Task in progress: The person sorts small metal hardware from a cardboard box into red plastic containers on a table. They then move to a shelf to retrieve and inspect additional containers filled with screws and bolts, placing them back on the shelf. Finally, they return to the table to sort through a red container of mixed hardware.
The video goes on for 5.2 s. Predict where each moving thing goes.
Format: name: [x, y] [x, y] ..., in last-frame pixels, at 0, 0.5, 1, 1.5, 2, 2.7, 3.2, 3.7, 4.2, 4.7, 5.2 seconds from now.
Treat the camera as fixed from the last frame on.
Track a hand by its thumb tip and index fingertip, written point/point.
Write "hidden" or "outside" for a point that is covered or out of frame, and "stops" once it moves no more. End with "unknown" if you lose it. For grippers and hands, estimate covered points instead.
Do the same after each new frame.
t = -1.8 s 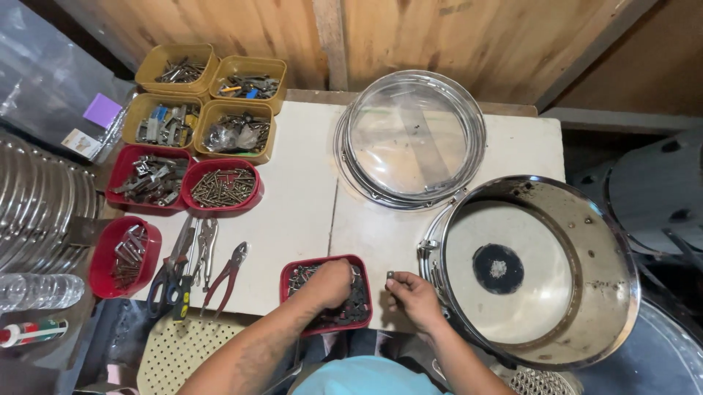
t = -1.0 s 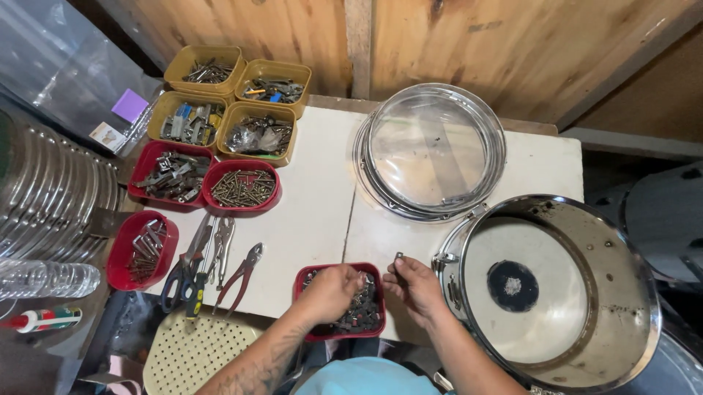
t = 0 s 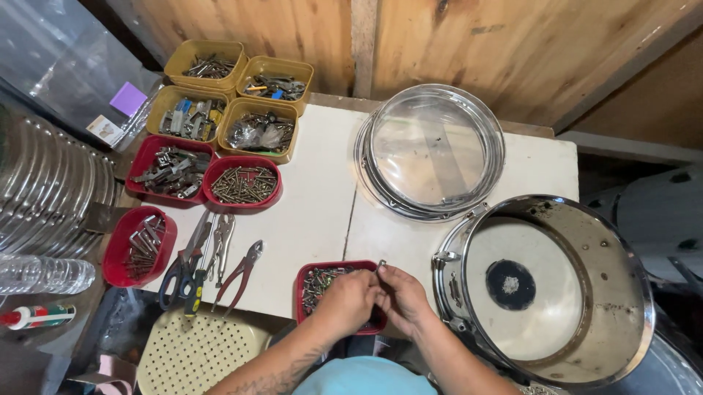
small metal drum fitting: [382, 264] [390, 266] [395, 281] [395, 290] [397, 294] [397, 302] [395, 301] [394, 302] [392, 295] [393, 284] [397, 283]
small metal screw: hidden hidden [385, 277] [394, 282] [394, 285] [397, 294] hidden hidden hidden [390, 279] [392, 278]
left hand: [374, 287]/[375, 290] [359, 271]/[365, 264] [384, 277]/[384, 274] [393, 284]/[396, 276] [392, 286]/[397, 277] [398, 298]/[401, 287] [395, 297]/[397, 287] [392, 295]/[393, 289] [386, 288]/[386, 287] [388, 280]/[385, 285] [389, 277]/[387, 280]
right hand: [380, 270]/[381, 273] [392, 273]/[388, 276] [401, 290]/[397, 279] [401, 290]/[395, 290] [405, 292]/[402, 291] [405, 298]/[403, 296] [403, 298]/[401, 294] [401, 298]/[398, 296] [397, 291]/[393, 292] [399, 288]/[395, 274] [395, 287]/[396, 277]

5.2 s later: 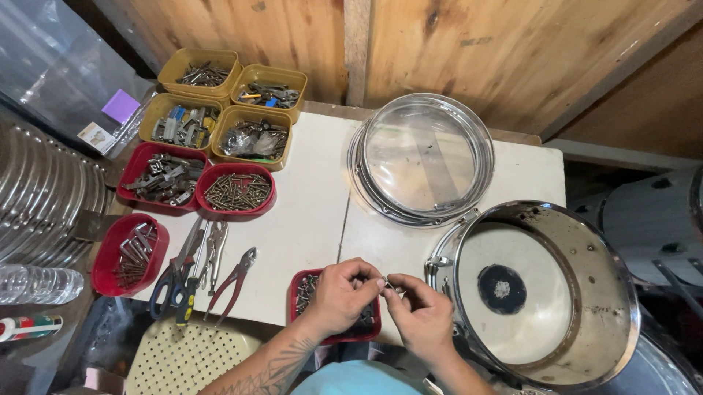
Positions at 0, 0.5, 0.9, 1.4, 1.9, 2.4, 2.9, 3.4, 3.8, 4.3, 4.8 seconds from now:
left hand: [382, 280]/[380, 283] [384, 286]/[383, 291] [383, 287]/[383, 294] [379, 280]/[380, 289] [388, 289]/[390, 286] [384, 293]/[387, 282] [383, 295]/[388, 298] [389, 293]/[388, 298] [391, 295]/[387, 290] [393, 297]/[390, 294] [396, 304]/[402, 287]
right hand: [389, 291]/[390, 281] [397, 286]/[396, 280] [394, 287]/[394, 285] [387, 293]/[391, 283] [393, 300]/[400, 287] [405, 296]/[405, 286] [401, 291]/[402, 289] [398, 292]/[401, 290] [399, 296]/[398, 292] [400, 300]/[401, 291] [401, 290]/[392, 289]

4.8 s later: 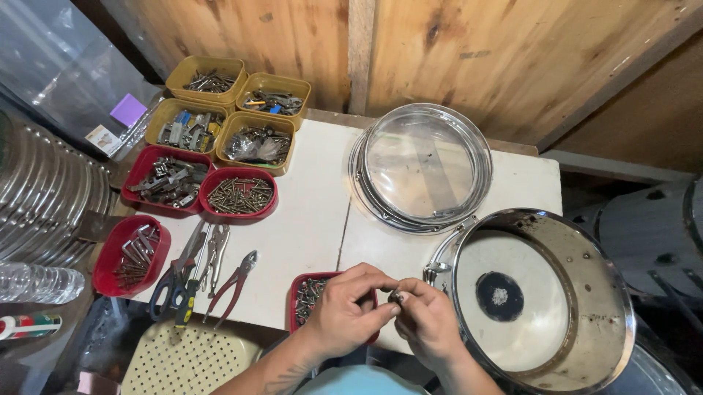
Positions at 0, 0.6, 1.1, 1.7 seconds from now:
small metal drum fitting: [398, 297] [394, 288] stops
left hand: [395, 305]/[401, 288] [390, 292]/[391, 281] [382, 290]/[390, 282] [384, 290]/[389, 282]
right hand: [400, 293]/[391, 292] [395, 291]/[393, 285] [393, 289]/[378, 285] [393, 286]/[382, 287]

